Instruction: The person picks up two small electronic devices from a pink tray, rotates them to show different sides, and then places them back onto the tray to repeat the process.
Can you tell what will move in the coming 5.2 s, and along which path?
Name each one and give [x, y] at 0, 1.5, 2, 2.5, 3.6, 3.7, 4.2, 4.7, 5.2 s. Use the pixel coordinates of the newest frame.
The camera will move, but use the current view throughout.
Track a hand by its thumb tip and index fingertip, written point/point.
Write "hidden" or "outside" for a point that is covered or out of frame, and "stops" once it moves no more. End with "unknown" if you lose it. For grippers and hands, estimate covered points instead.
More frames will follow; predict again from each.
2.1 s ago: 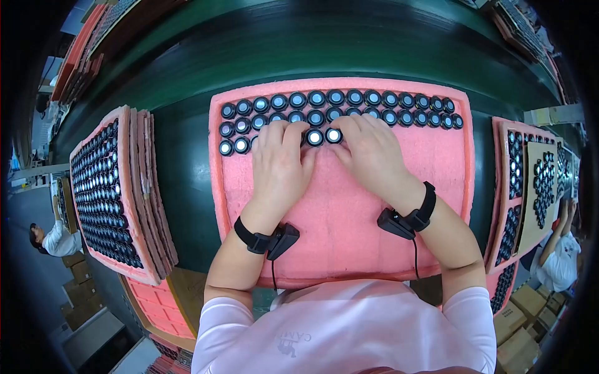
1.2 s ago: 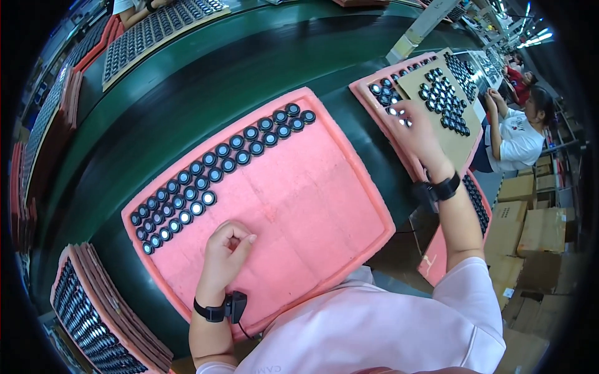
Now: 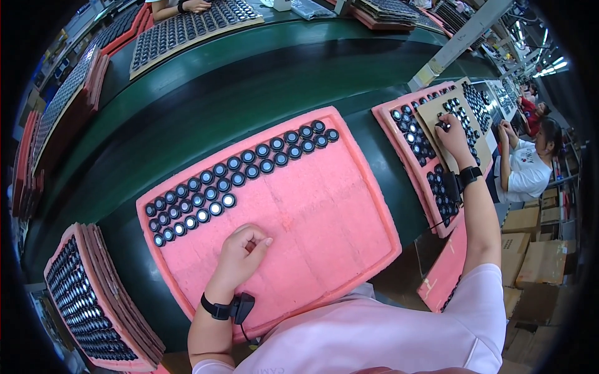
round black electronic device: hidden [239, 235] [247, 240] [256, 246] [257, 240] [256, 240] [259, 245] [257, 247] [254, 243]
round black electronic device: [444, 125] [269, 219] [273, 227] [278, 235] stops
left hand: [268, 242]/[263, 245] [244, 237]/[240, 220] [261, 248]/[258, 233] [261, 251]/[259, 235] [259, 254]/[249, 234] stops
right hand: [439, 127]/[442, 118] [268, 230]/[260, 212] [279, 241]/[271, 229] [280, 245]/[270, 231] [283, 241]/[275, 228] [283, 241]/[275, 229] [283, 240]/[279, 228] [281, 240]/[277, 231] [281, 245]/[274, 234]

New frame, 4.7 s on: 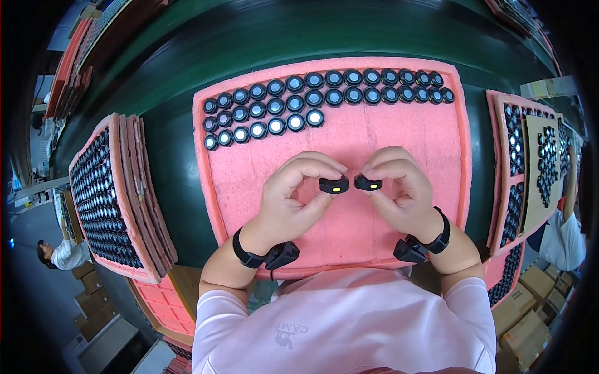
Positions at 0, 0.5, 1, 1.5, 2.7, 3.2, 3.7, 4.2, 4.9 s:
round black electronic device: [334, 185] [334, 179] [335, 178] [320, 179] [330, 170] [335, 167] [337, 153] [336, 117] [331, 117]
round black electronic device: [368, 182] [366, 181] [365, 177] [354, 177] [364, 171] [361, 160] [363, 151] [355, 117] [350, 115]
left hand: [330, 193]/[337, 175] [334, 194]/[337, 172] [335, 192]/[336, 168] [324, 190]/[316, 169] [330, 174]/[333, 161] [334, 175]/[334, 160] [336, 161]/[333, 145] [332, 126]/[332, 104] [357, 185]/[363, 184]
right hand: [364, 187]/[368, 175] [363, 193]/[365, 178] [361, 193]/[364, 167] [353, 188]/[354, 170] [361, 178]/[360, 164] [365, 166]/[364, 151] [372, 156]/[373, 139] [361, 127]/[365, 109] [390, 144]/[395, 128]

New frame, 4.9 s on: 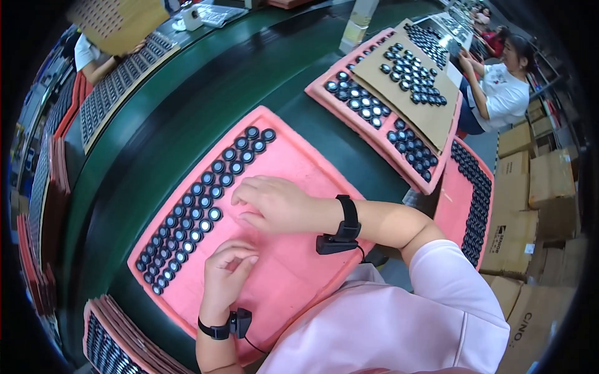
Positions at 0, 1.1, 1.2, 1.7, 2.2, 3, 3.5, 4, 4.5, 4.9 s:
right hand: [248, 214]/[241, 203] [278, 207]/[277, 200] stops

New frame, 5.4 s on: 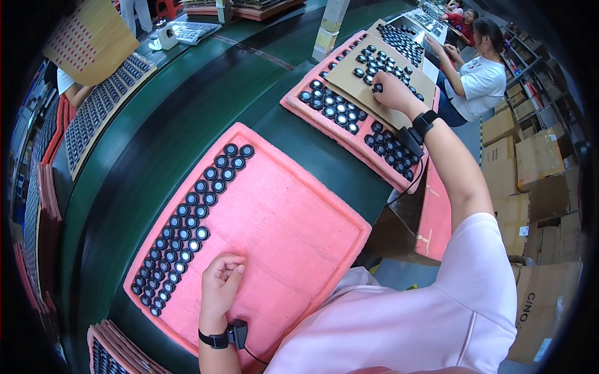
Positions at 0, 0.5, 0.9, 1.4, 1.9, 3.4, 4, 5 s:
round black electronic device: [377, 88] [243, 249] [215, 262] [219, 265] [228, 276] [222, 278] [224, 279] [228, 282]
round black electronic device: hidden hidden [205, 276] [199, 291] [216, 290] [216, 289] [221, 291] [221, 293]
left hand: [241, 268]/[242, 261] [232, 265]/[233, 258] [207, 280]/[203, 268] [202, 290]/[195, 282] [227, 291]/[213, 282] [230, 298]/[213, 289] [227, 293]/[216, 283] [229, 293]/[220, 285]
right hand: [378, 92]/[377, 83] [252, 253]/[234, 242] [219, 275]/[211, 267] [225, 278]/[217, 267] [239, 277]/[226, 272] [244, 281]/[227, 270] [239, 278]/[225, 269] [241, 283]/[228, 278]

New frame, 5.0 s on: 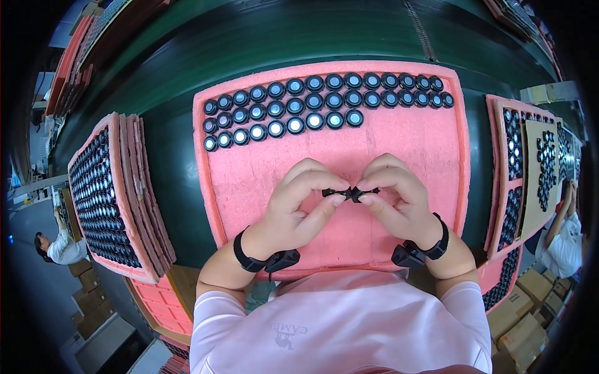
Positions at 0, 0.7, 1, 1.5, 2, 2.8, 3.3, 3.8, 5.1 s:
round black electronic device: [365, 194] [383, 128] [377, 120] stops
round black electronic device: [337, 194] [340, 173] [353, 172] [402, 132] [392, 118] stops
round black electronic device: hidden hidden hidden hidden hidden hidden hidden [541, 181] [355, 181]
left hand: [335, 198]/[342, 184] [337, 182]/[341, 161] [346, 181]/[347, 155] [380, 187]/[389, 161] [373, 181]/[380, 153] [372, 193]/[381, 173] [372, 193]/[382, 175] [370, 193]/[381, 174] [350, 191]/[349, 168]
right hand: [361, 201]/[359, 187] [388, 141]/[387, 128] [366, 177]/[364, 161] [409, 142]/[412, 130] [397, 130]/[402, 118] [527, 178]/[536, 170] [534, 196]/[539, 192] [538, 180]/[544, 174] [368, 178]/[342, 168]

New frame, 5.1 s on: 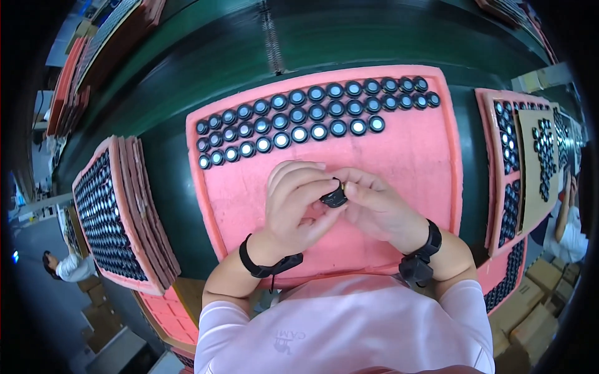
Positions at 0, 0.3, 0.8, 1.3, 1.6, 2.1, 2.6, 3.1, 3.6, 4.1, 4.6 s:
round black electronic device: [332, 199] [334, 205] [335, 208] [337, 199] [337, 199] [323, 187] [324, 188] [324, 193] [324, 195] [324, 198] [333, 186]
round black electronic device: [338, 191] [331, 195] [334, 199] [342, 192] [347, 188] [356, 181] [352, 181] [353, 187] [354, 190] [353, 191] [387, 135]
left hand: [335, 200]/[329, 179] [334, 206]/[335, 182] [333, 211]/[336, 187] [336, 222]/[335, 179] [335, 214]/[331, 177] [323, 203]/[316, 168] [325, 204]/[318, 167] [321, 200]/[324, 180] [324, 204]/[324, 187] [324, 202]/[326, 188] [331, 195]/[332, 174]
right hand: [349, 187]/[325, 179] [350, 194]/[325, 181] [348, 200]/[327, 184] [340, 213]/[335, 181] [341, 210]/[337, 181] [354, 200]/[355, 164] [354, 202]/[352, 166] [349, 198]/[348, 180] [350, 200]/[345, 179] [350, 201]/[350, 186] [390, 149]/[388, 134]

